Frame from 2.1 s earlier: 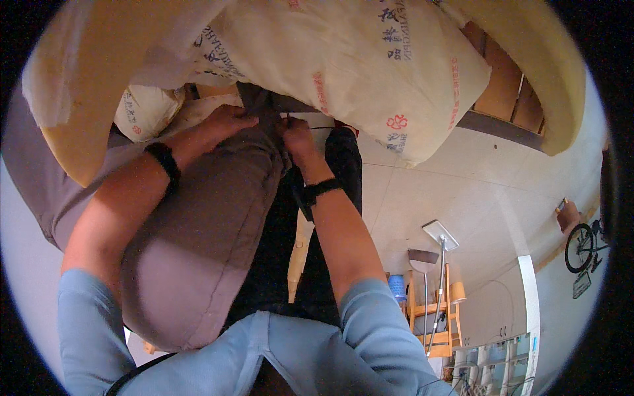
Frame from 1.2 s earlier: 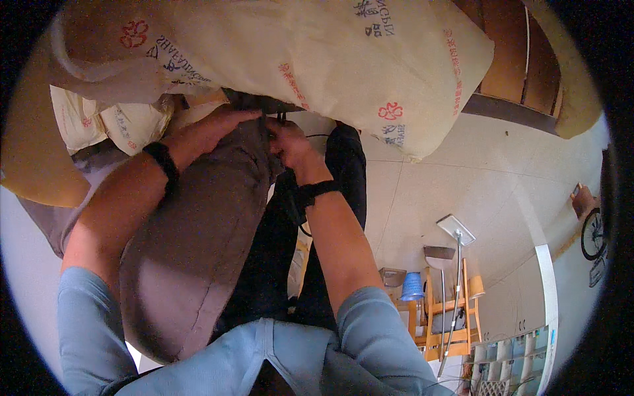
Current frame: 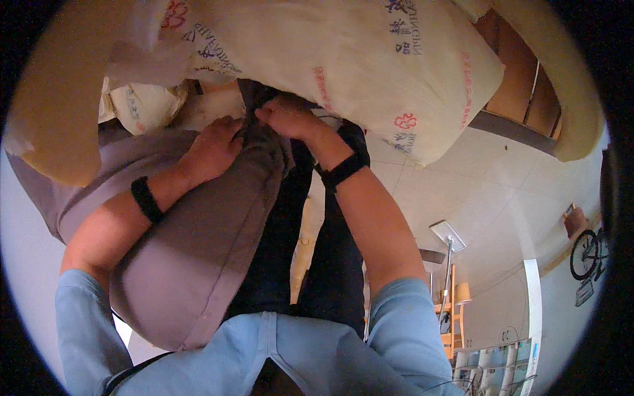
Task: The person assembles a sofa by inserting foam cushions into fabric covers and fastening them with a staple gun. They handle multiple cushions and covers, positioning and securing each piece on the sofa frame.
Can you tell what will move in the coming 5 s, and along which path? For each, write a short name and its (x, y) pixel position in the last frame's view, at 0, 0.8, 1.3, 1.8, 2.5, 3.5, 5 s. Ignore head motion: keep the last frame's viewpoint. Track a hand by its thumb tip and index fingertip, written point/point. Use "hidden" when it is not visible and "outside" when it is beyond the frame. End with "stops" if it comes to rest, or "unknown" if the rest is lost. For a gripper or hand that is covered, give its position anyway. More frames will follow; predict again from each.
gray-mauve fabric sofa cover: (193, 233) (191, 240) (192, 243) (193, 244) (191, 248) (196, 235) (193, 241)
left hand: (239, 139)/(243, 123) (246, 147)/(247, 123) (247, 146)/(248, 126) (242, 152)/(255, 124) (243, 159)/(259, 128) (256, 125)/(248, 122) (249, 136)/(248, 130)
right hand: (255, 112)/(266, 118) (258, 106)/(269, 101) (261, 108)/(268, 101) (267, 112)/(278, 113) (273, 122)/(290, 122) (277, 116)/(290, 106) (277, 117)/(276, 108)

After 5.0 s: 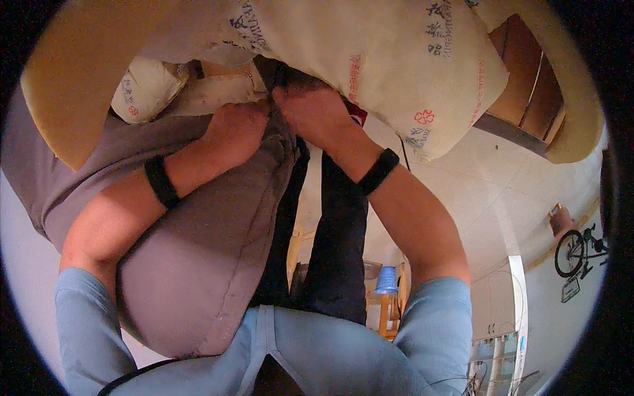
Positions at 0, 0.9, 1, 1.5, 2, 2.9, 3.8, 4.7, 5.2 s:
small black thread snips: hidden (296, 119) (295, 121) (293, 111) (306, 106) (310, 108) (308, 106) (306, 111) (298, 110)
gray-mauve fabric sofa cover: (193, 236) (198, 223) (202, 221) (202, 221) (201, 218) (203, 217) (195, 217) stops
left hand: (255, 123)/(254, 117) (248, 111)/(255, 99) (253, 109)/(256, 98) (272, 103)/(271, 93) (258, 108)/(255, 101) (261, 110)/(255, 100) (257, 102)/(260, 90) (276, 115)/(283, 97) (273, 112)/(271, 102)
right hand: (287, 105)/(286, 96) (281, 119)/(288, 114) (281, 122)/(290, 115) (279, 113)/(281, 108) (288, 105)/(284, 105) (288, 111)/(294, 106) (290, 108)/(288, 104) (291, 116)/(291, 111) (295, 109)/(288, 118)

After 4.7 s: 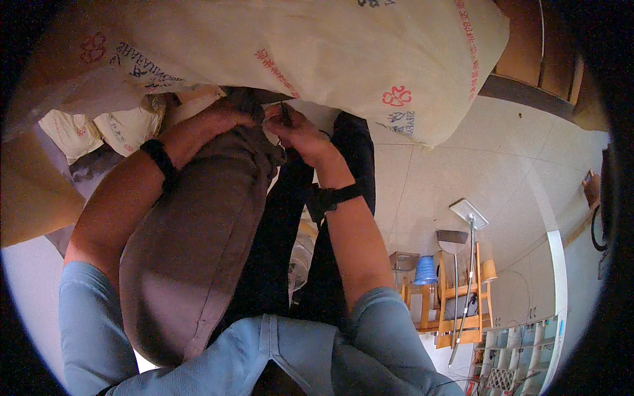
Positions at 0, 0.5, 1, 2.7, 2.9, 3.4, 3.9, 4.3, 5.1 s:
small black thread snips: (285, 114) (279, 115) (272, 119) (284, 115) (286, 112) (279, 138) hidden hidden hidden
gray-mauve fabric sofa cover: (193, 236) (192, 235) (193, 237) (193, 237) (194, 237) (195, 235) (192, 235) (193, 235) (181, 229)
left hand: (258, 124)/(265, 103) (253, 123)/(254, 110) (250, 115)/(244, 103) (252, 126)/(255, 101) (259, 126)/(261, 97) (248, 125)/(250, 108) (251, 127)/(251, 108) (252, 125)/(254, 105) (183, 139)/(178, 113)
right hand: (269, 123)/(270, 117) (273, 114)/(271, 125) (264, 126)/(264, 126) (266, 122)/(267, 118) (266, 118)/(267, 114) (279, 115)/(271, 122) (274, 138)/(273, 136) (273, 131)/(277, 134) (286, 144)/(300, 139)

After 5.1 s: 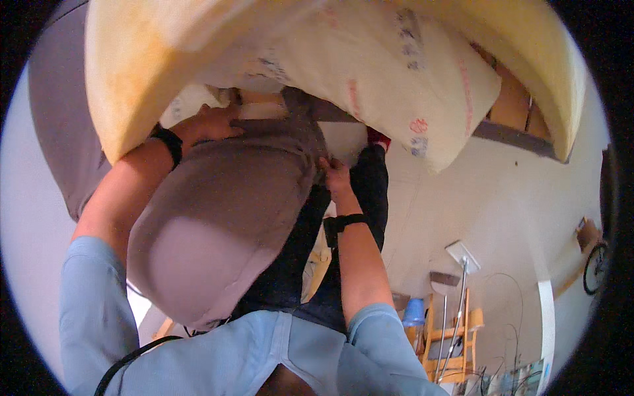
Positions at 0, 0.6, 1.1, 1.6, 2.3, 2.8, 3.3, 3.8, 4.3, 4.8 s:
small black thread snips: hidden hidden hidden (300, 241) (314, 232) (322, 197) hidden hidden hidden hidden
gray-mauve fabric sofa cover: (213, 213) (172, 202) (168, 191) (137, 200) (143, 189) (163, 199) (203, 209) (226, 213) (231, 223) (230, 229)
left hand: (242, 133)/(238, 112) (166, 298)/(161, 256) (131, 268)/(125, 244) (133, 268)/(124, 247) (130, 267)/(119, 249) (126, 269)/(116, 252) (218, 195)/(226, 177) (291, 129)/(282, 131) (287, 139)/(282, 130) (285, 139)/(283, 133)
right hand: (319, 161)/(328, 160) (293, 179)/(298, 163) (318, 200)/(321, 182) (291, 242)/(287, 233) (308, 232)/(307, 235) (324, 205)/(320, 195) (311, 136)/(314, 121) (305, 161)/(310, 154) (304, 134)/(311, 126) (304, 123)/(306, 115)

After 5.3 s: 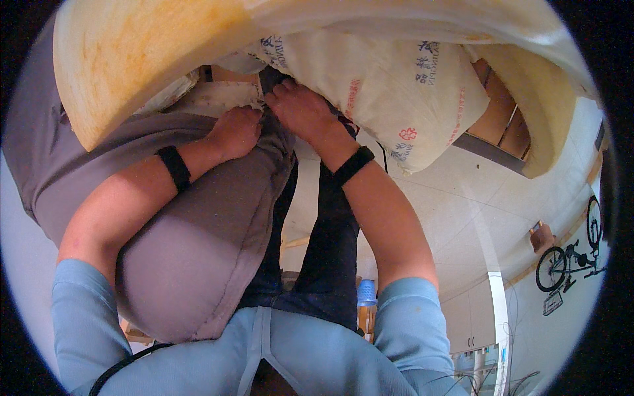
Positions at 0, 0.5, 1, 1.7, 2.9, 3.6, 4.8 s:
left hand: (258, 127)/(254, 121) (254, 129)/(254, 121) (253, 129)/(254, 120) (258, 124)/(262, 111) (251, 136)/(266, 120) (251, 137)/(265, 121) (270, 120)/(261, 121)
right hand: (280, 107)/(278, 100) (281, 107)/(279, 102) (279, 102)/(278, 98) (281, 114)/(281, 109) (289, 122)/(295, 115) (286, 119)/(283, 111) (276, 137)/(285, 129)

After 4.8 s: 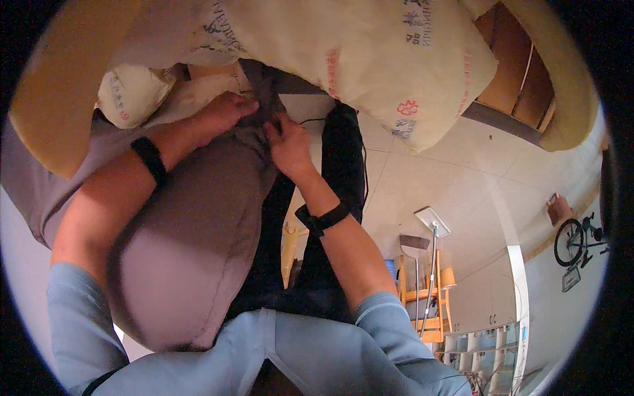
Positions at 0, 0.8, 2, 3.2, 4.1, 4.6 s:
gray-mauve fabric sofa cover: (183, 228) (179, 240) (177, 241) (179, 225) (182, 234) (181, 241)
left hand: (255, 110)/(248, 112) (262, 157)/(251, 114) (252, 165)/(259, 128) (256, 103)/(250, 102) (253, 139)/(252, 122) (260, 161)/(256, 122)
right hand: (264, 127)/(274, 116) (267, 104)/(276, 109) (261, 110)/(273, 105) (271, 109)/(280, 107) stops

